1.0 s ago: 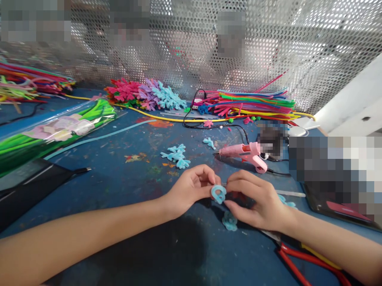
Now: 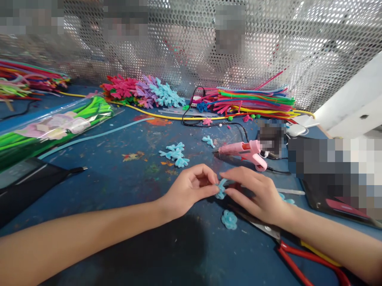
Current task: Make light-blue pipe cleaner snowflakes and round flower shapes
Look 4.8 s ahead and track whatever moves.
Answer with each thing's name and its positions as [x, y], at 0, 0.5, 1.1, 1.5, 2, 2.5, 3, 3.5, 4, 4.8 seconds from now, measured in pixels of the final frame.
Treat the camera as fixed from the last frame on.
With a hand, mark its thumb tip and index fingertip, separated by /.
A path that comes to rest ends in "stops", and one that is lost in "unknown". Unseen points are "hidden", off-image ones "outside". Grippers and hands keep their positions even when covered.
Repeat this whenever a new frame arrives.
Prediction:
light-blue pipe cleaner flower: [221, 190] [222, 182] [218, 183] [216, 179] [218, 186] [222, 180] [220, 180] [220, 178] [218, 178] [221, 182]
left hand: [222, 190]/[213, 185] [221, 183]/[219, 174] [219, 187]/[208, 170] [216, 182]/[206, 171] [221, 186]/[212, 176] [220, 187]/[217, 173] [221, 191]/[216, 169] [221, 183]/[214, 175] [219, 181]/[216, 174] [223, 187]/[219, 176]
right hand: [231, 193]/[222, 181] [234, 184]/[230, 183] [235, 182]/[233, 185] [237, 184]/[234, 185] [230, 186]/[225, 187] [235, 177]/[231, 178] [230, 185]/[225, 185] [229, 185]/[226, 184] [233, 177]/[231, 180] [227, 188]/[224, 183]

